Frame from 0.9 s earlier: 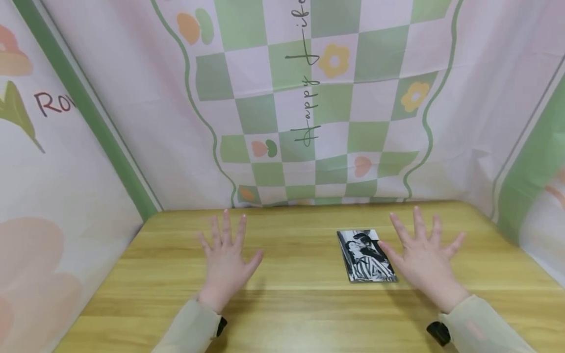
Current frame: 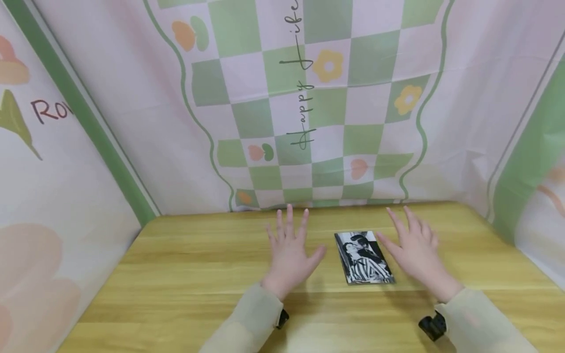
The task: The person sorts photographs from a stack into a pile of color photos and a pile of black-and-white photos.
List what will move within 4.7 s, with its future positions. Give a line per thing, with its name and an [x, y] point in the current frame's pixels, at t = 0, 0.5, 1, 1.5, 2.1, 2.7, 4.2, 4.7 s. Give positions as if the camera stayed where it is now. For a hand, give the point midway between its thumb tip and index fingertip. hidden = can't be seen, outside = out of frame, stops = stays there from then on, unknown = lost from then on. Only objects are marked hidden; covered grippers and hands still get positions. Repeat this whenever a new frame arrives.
black-and-white photo of a couple with striped clothing: [364, 257] [364, 257] [364, 257] [364, 256] [365, 255] [365, 250] [309, 250] [300, 253]
left hand: [328, 226] [339, 234] [350, 251] [349, 247] [350, 248] [351, 243] [302, 245] [293, 249]
right hand: [395, 218] [403, 229] [395, 245] [392, 248] [393, 246] [393, 245] [338, 244] [328, 247]

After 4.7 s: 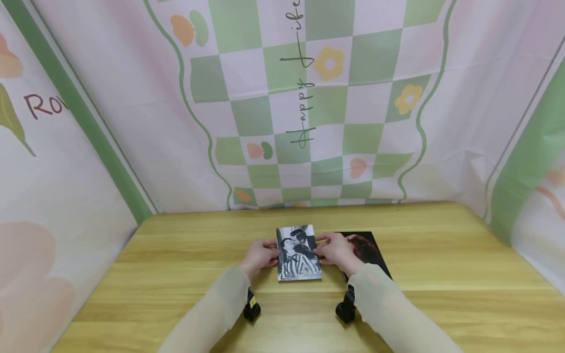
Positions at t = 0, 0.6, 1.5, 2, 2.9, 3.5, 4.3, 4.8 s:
left hand: [291, 248] [291, 252] [291, 249] [299, 243] [335, 240] [349, 245] [352, 252] [351, 253]
right hand: [327, 246] [325, 248] [329, 243] [337, 236] [366, 228] [384, 238] [396, 248] [393, 250]

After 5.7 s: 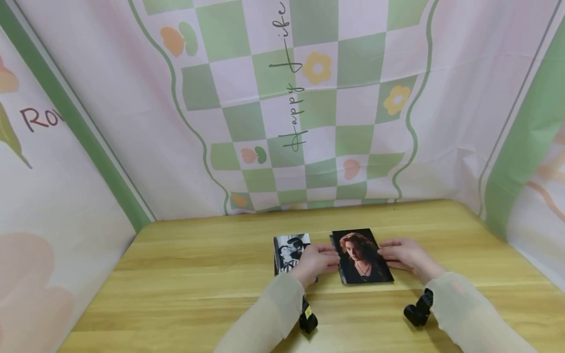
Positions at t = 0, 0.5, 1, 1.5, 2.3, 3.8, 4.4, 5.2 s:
color portrait photo of a red-haired woman: [362, 256] [360, 255] [351, 255] [333, 257] [290, 254] [238, 263] stops
left hand: [349, 252] [345, 250] [338, 251] [323, 252] [282, 252] [231, 261] stops
right hand: [392, 247] [389, 248] [380, 247] [364, 247] [321, 244] [272, 252] [267, 254] [267, 253]

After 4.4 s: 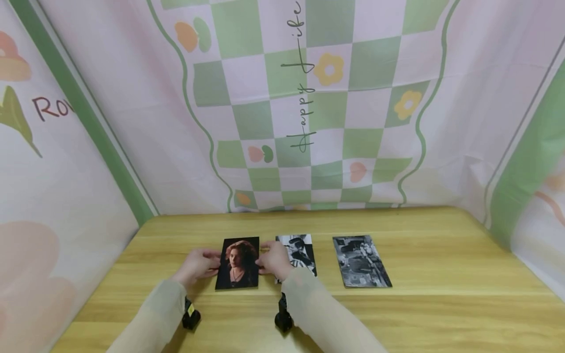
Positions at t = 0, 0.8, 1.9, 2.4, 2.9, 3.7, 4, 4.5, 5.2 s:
left hand: [231, 259] [232, 257] [283, 248] [320, 251] [335, 251] [347, 258] [348, 259] stops
right hand: [270, 253] [270, 252] [314, 235] [350, 237] [367, 241] [391, 248] stops

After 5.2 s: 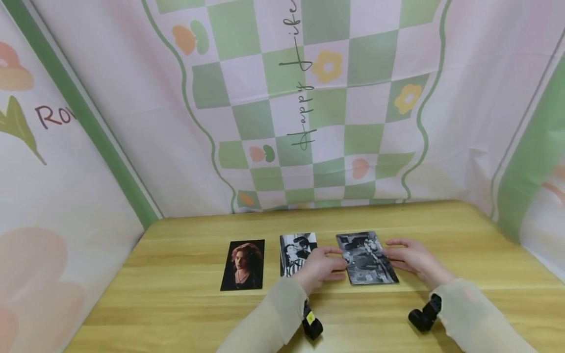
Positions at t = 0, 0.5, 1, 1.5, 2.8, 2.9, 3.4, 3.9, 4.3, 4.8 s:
black-and-white photo of a gray street scene: [366, 258] [367, 258] [365, 256] [352, 256] [306, 250] [304, 250] [299, 256] stops
left hand: [357, 258] [357, 257] [352, 254] [342, 251] [297, 248] [295, 249] [290, 253] stops
right hand: [396, 247] [398, 247] [393, 248] [382, 247] [334, 240] [332, 241] [326, 246] [328, 248] stops

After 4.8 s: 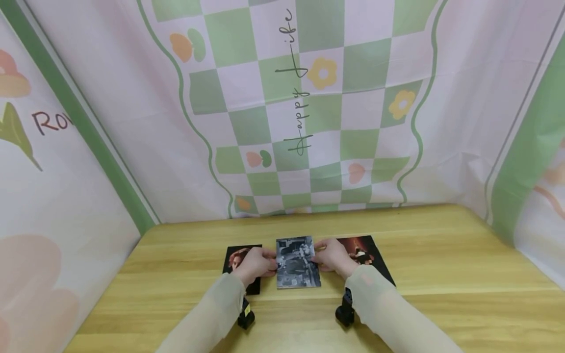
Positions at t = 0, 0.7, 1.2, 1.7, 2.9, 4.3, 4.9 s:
left hand: [289, 259] [288, 258] [293, 252] [304, 251] [344, 252] [353, 261] [353, 261]
right hand: [325, 254] [325, 251] [331, 243] [336, 242] [384, 244] [394, 252] [395, 252]

